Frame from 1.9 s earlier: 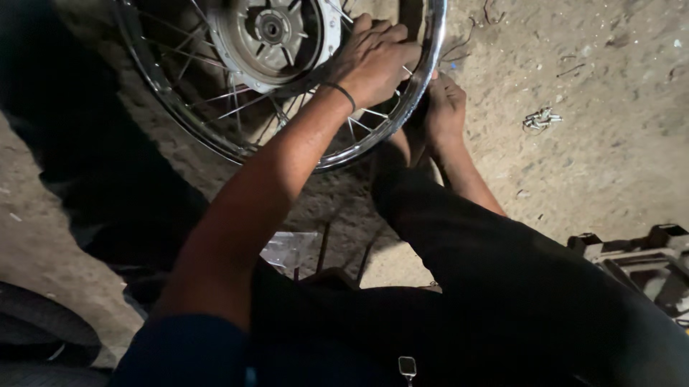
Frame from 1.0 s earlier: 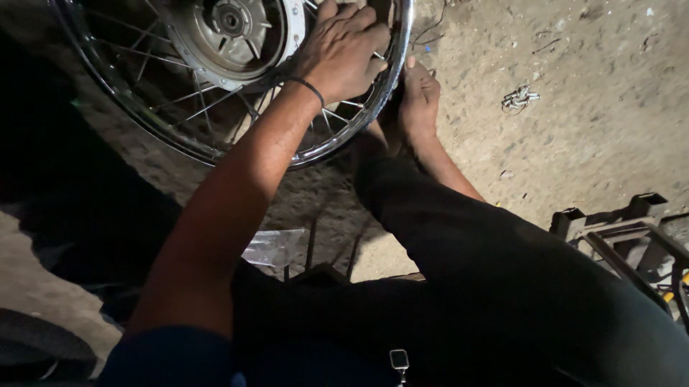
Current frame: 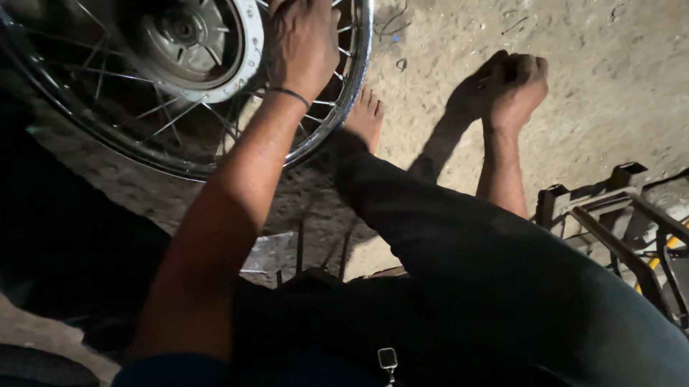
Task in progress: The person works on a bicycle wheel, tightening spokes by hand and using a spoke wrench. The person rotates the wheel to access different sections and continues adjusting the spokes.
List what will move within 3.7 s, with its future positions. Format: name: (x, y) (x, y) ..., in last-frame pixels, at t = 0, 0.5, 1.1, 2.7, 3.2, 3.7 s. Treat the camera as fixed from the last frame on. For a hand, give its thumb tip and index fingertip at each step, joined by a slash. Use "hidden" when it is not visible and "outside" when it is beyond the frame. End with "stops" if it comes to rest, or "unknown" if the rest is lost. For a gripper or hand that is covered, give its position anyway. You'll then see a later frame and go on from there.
left hand: (337, 14)/outside (325, 13)/outside (339, 9)/(335, 9) unknown

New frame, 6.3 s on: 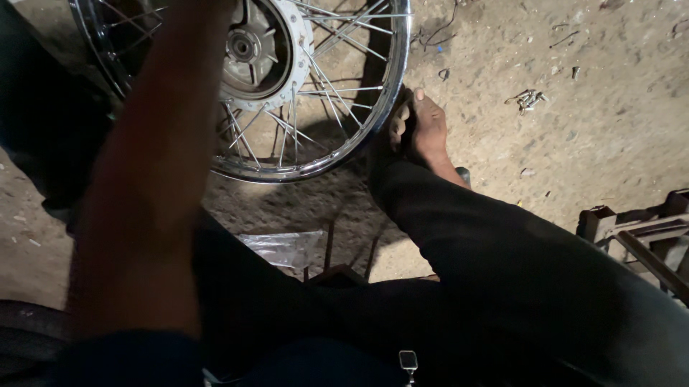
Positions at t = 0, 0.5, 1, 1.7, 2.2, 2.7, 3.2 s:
right hand: (424, 90)/(407, 115) (423, 90)/(408, 115) (419, 91)/(406, 115) (539, 94)/(538, 105) (585, 67)/(585, 74) (427, 39)/(426, 36) (409, 41)/(408, 39)

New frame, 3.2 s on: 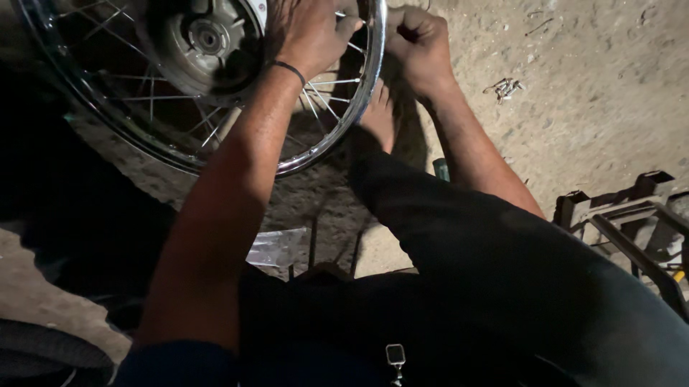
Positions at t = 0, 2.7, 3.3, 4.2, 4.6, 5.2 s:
chrome spoked wheel with silver hub: (206, 34) (205, 31) (208, 25) (231, 19) (230, 18) (230, 8)
left hand: (359, 19)/(351, 20) outside (359, 22)/(354, 18) (369, 47)/(369, 49) (372, 42)/(372, 42) (376, 36)/(374, 41)
right hand: (382, 32)/(381, 30) (376, 5)/(378, 22) (368, 68)/(369, 75) (453, 78)/(453, 91) (521, 87)/(520, 77) (412, 30)/(413, 26)

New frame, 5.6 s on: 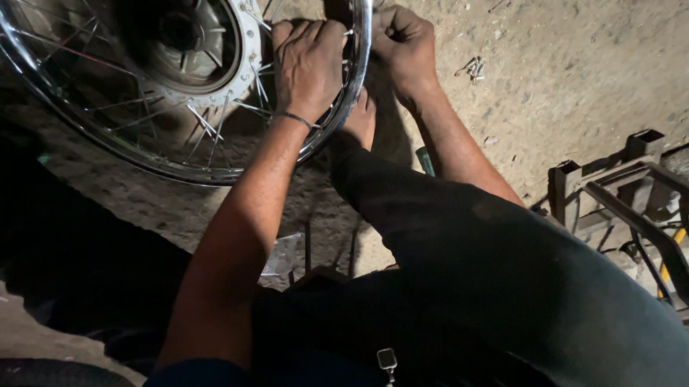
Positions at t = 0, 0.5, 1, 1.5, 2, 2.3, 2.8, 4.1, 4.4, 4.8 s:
chrome spoked wheel with silver hub: (180, 30) (176, 30) (181, 23) (175, 24) (172, 14) (182, 25) (181, 29) (175, 13) (172, 14) (171, 17)
left hand: (339, 36)/(336, 47) (343, 36)/(340, 36) (347, 37)/(343, 34) (337, 40)/(336, 26) (328, 46)/(331, 26) (346, 39)/(339, 33) (343, 47)/(336, 54) outside outside (302, 3)/outside
right hand: (366, 28)/(369, 29) (385, 40)/(378, 46) (368, 82)/(360, 99) (356, 77)/(345, 92) (359, 76)/(342, 87) (368, 78)/(357, 99) (374, 78)/(357, 98) (367, 81)/(355, 100) (363, 84)/(356, 103) (361, 87)/(356, 104)

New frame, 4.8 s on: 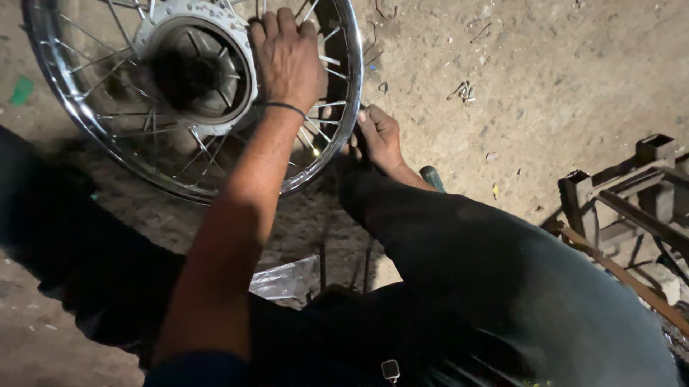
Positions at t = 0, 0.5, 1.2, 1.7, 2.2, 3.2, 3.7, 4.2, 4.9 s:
chrome spoked wheel with silver hub: (197, 69) (201, 73) (197, 88) (198, 88) (198, 88) (196, 72) stops
left hand: (305, 47)/(304, 34) (317, 59)/(323, 47) (323, 95)/(324, 79) (330, 90)/(330, 87) (334, 88)/(335, 85) (333, 89)/(336, 83) (329, 85)/(332, 82) (331, 86)/(331, 81) (333, 92)/(333, 86)
right hand: (362, 113)/(359, 129) (466, 93)/(473, 96) (463, 89)/(474, 80) (435, 89)/(438, 86) (357, 92)/(352, 89) (350, 93)/(350, 92) (345, 74)/(342, 92) (357, 105)/(348, 129) (379, 109)/(372, 127)

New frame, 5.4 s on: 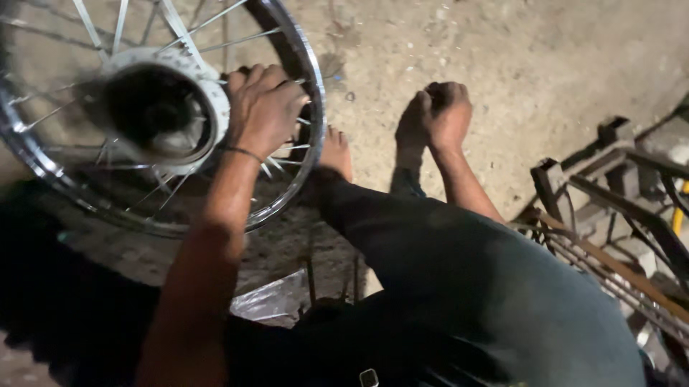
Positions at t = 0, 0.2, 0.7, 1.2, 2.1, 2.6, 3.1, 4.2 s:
chrome spoked wheel with silver hub: (159, 108) (160, 113) (165, 110) (165, 111) (164, 111) (163, 112) (163, 112) (165, 123)
left hand: (301, 97)/(301, 95) (296, 85)/(291, 76) (289, 69)/(289, 60) (290, 66)/(290, 58) (296, 63)/(288, 57) (295, 62)/(289, 58) (295, 63)/(287, 59) (323, 164)/(304, 120)
right hand: (423, 95)/(434, 92) (425, 90)/(433, 88) (331, 44)/(331, 41) (315, 53)/(310, 50) (347, 109)/(330, 132) (347, 110)/(330, 133) stops

